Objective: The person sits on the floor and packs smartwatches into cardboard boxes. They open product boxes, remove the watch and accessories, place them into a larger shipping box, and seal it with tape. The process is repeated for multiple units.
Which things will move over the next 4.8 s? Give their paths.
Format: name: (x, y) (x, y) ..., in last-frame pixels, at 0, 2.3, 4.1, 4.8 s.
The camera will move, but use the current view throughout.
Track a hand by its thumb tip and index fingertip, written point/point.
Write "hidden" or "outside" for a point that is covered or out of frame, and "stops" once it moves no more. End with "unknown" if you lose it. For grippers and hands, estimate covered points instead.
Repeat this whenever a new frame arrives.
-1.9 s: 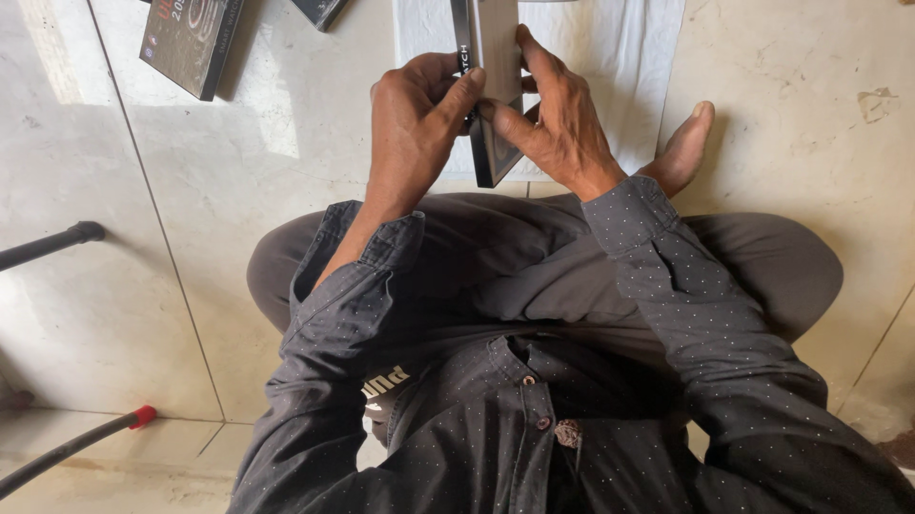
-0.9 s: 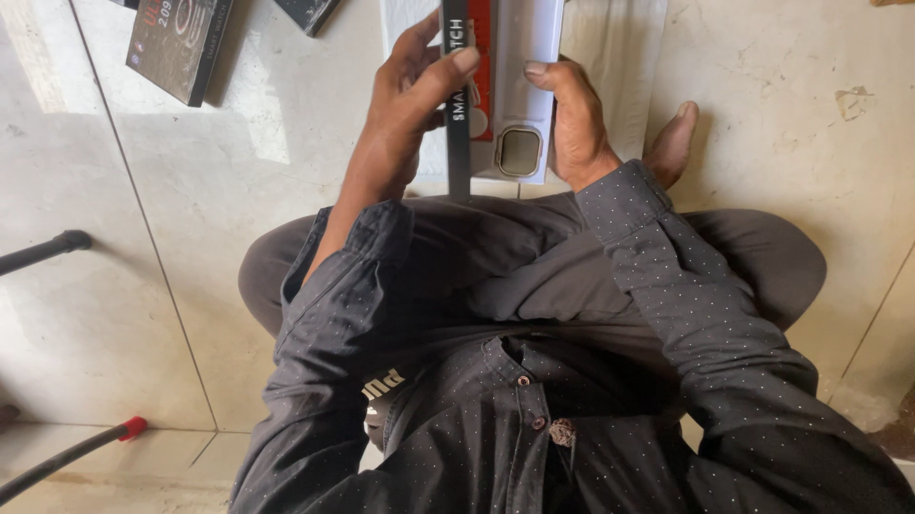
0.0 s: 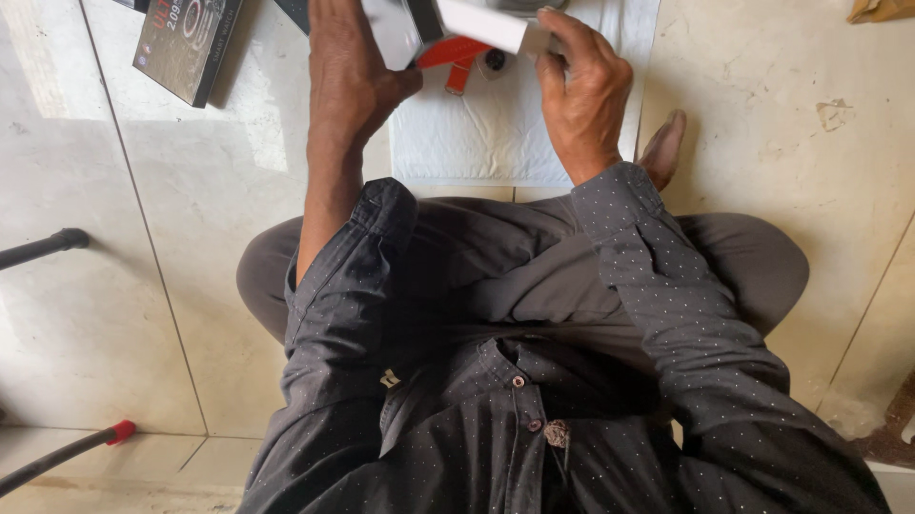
black smartwatch box lid: (407, 26) (352, 123) stops
white plastic box tray: (489, 24) (590, 31) outside (581, 12)
black smartwatch box: (186, 40) (190, 57) (267, 128) (267, 128)
left hand: (417, 80)/outside (253, 18)/outside unknown
right hand: (547, 50)/(549, 13) outside/(656, 30) outside/(622, 7) outside/(625, 19)

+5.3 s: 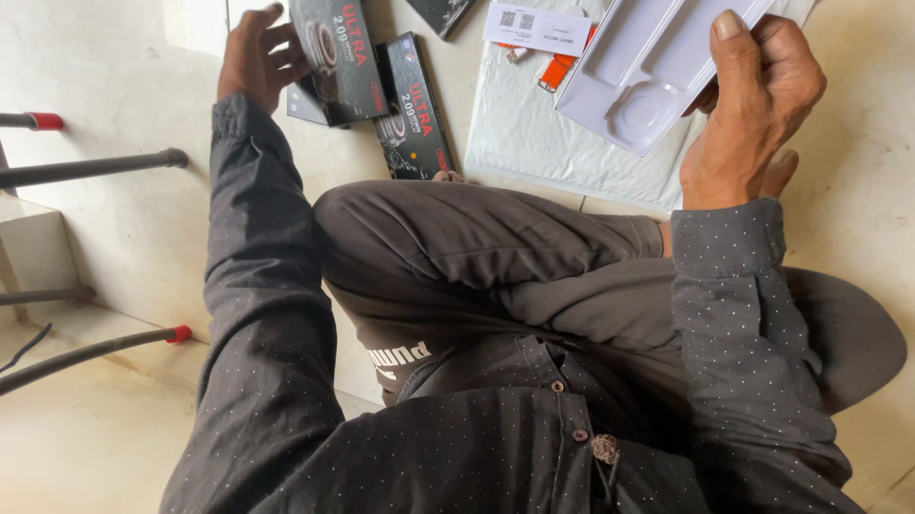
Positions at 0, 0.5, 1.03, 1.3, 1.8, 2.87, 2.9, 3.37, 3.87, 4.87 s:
black smartwatch box lid: (412, 114) (412, 114) (421, 98) (409, 100) (331, 68) (500, 101) (494, 97) (483, 99) stops
white plastic box tray: (655, 57) (653, 68) (649, 77) (650, 80) (648, 74) (585, 80) (581, 79) (623, 60) (633, 65) outside
black smartwatch box: (440, 14) (440, 14) (440, 14) (440, 14) (440, 14) (440, 14) (440, 14) (431, 14) (423, 13) (428, 69)
black smartwatch box: (340, 57) (340, 63) (375, 80) stops
left hand: (280, 19)/(284, 13) (358, 55)/(298, 21) (456, 112)/(374, 75) (411, 91)/(390, 69) (288, 8)/outside (499, 39)/(493, 27) (488, 43)/(480, 29) unknown
right hand: (730, 22)/(719, 75) (731, 27)/(716, 69) (731, 36)/(717, 71) (734, 32)/(717, 68) (730, 27)/(708, 64) (619, 68)/(618, 75) (612, 72)/(613, 78) (664, 48)/(663, 53) (687, 43)/(683, 49) (731, 36)/(724, 39)

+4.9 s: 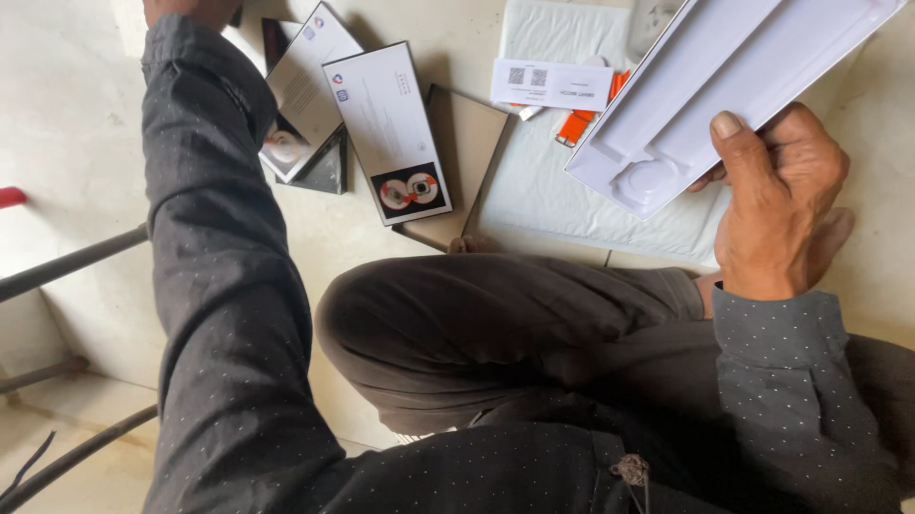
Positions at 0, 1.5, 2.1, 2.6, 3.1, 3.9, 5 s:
white plastic box tray: (715, 79) (699, 117) (698, 107) (694, 119) (666, 132) (674, 134) hidden
black smartwatch box: hidden hidden (248, 50) (277, 59) (350, 135) (384, 131) hidden
black smartwatch box: (246, 36) hidden (289, 151) stops
right hand: (723, 122)/(715, 121) (723, 136)/(717, 138) (719, 127)/(713, 130) (729, 128)/(720, 130) (711, 124)/(708, 131) (725, 121)/(717, 119) (612, 115)/(629, 89)

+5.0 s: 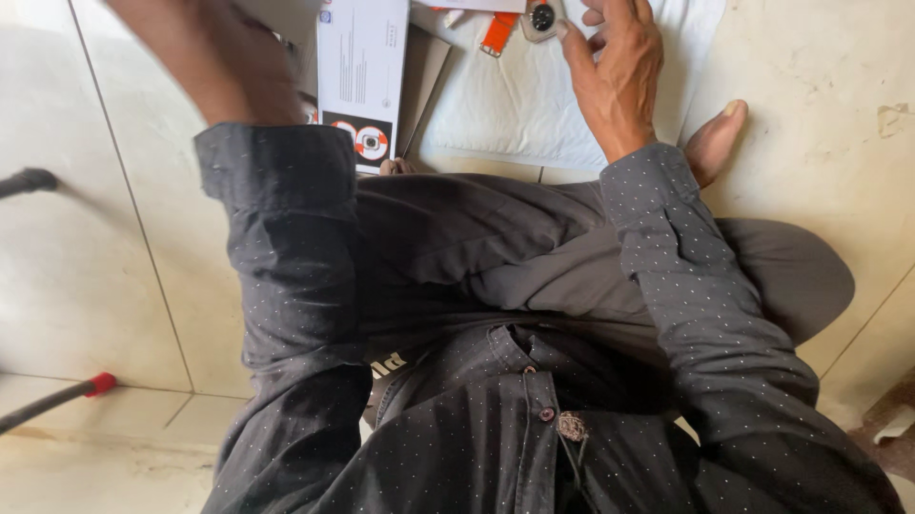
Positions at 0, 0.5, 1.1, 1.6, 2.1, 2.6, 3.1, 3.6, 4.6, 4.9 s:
white plastic box tray: hidden hidden (522, 49) (501, 71) (502, 74) (502, 76) (504, 76) (507, 81) stops
silver smartwatch body: (542, 19) (544, 24) (656, 23) (612, 29) (600, 35) (596, 35) (618, 27) (604, 20) (594, 25) (614, 44)
right hand: (569, 29)/outside (532, 33)/(566, 5) outside (660, 35)/outside (645, 51)/(597, 15) (626, 60)/(585, 6) (593, 46)/outside (594, 34)/(592, 8) (576, 51)/outside (641, 4)/(606, 14)

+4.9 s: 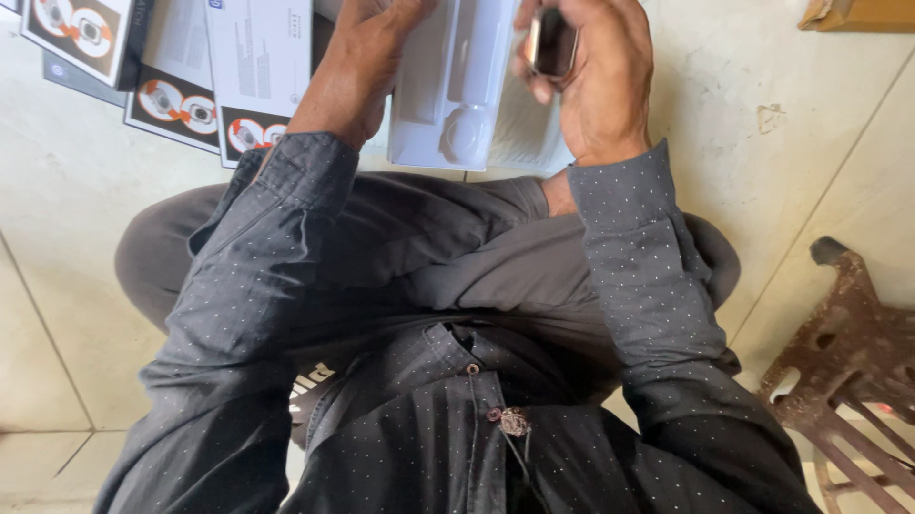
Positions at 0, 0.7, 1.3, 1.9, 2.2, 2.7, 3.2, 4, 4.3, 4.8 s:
white plastic box tray: (449, 74) (454, 66) (469, 77) (462, 78) (466, 77) (468, 78) (469, 82) (472, 88) (475, 86) (479, 77)
silver smartwatch body: (552, 43) (599, 60) (515, 7) (485, 25) (470, 7) (465, 16) (461, 18) (480, 25) (502, 4) outside
left hand: outside outside/(452, 9) (447, 29)/(464, 22) (453, 1)/(471, 14) outside/(468, 29) (449, 1)/(468, 26) (444, 4)/outside (455, 6)/(471, 44) outside/(473, 28) (439, 6)/(467, 27)
right hand: (575, 8)/(543, 14) outside/(569, 12) outside (480, 62)/outside (480, 35)/outside (494, 14)/outside outside (465, 57)/outside (486, 40)/outside (536, 6)/outside

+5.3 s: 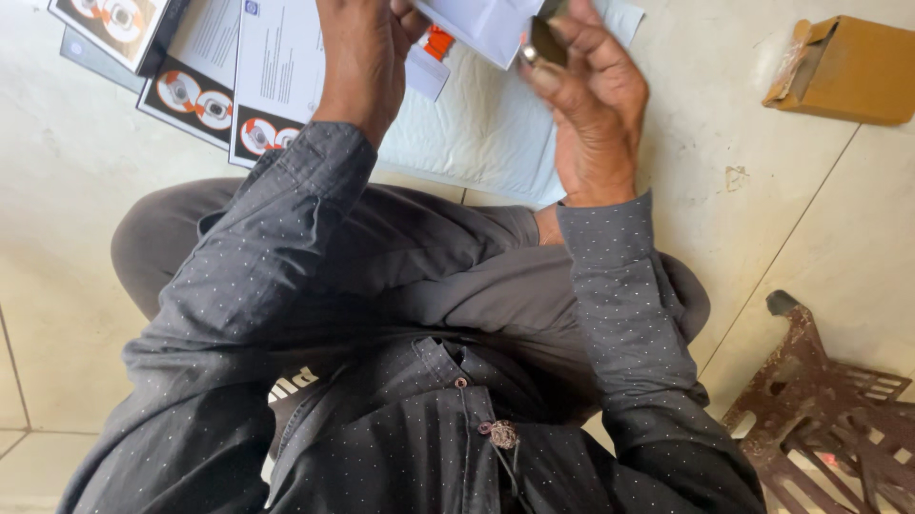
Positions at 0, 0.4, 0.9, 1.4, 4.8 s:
white plastic box tray: (502, 72) (502, 31) (499, 141) (531, 82) (427, 38)
silver smartwatch body: (545, 44) (609, 65) (552, 132) (656, 9) hidden
orange watch strap: (437, 43) (437, 43) (437, 43) (437, 43) (527, 73)
right hand: (543, 79)/(554, 36) (605, 106)/(611, 41) (558, 172)/(556, 103) (616, 49)/(676, 8) (576, 77)/(577, 53)

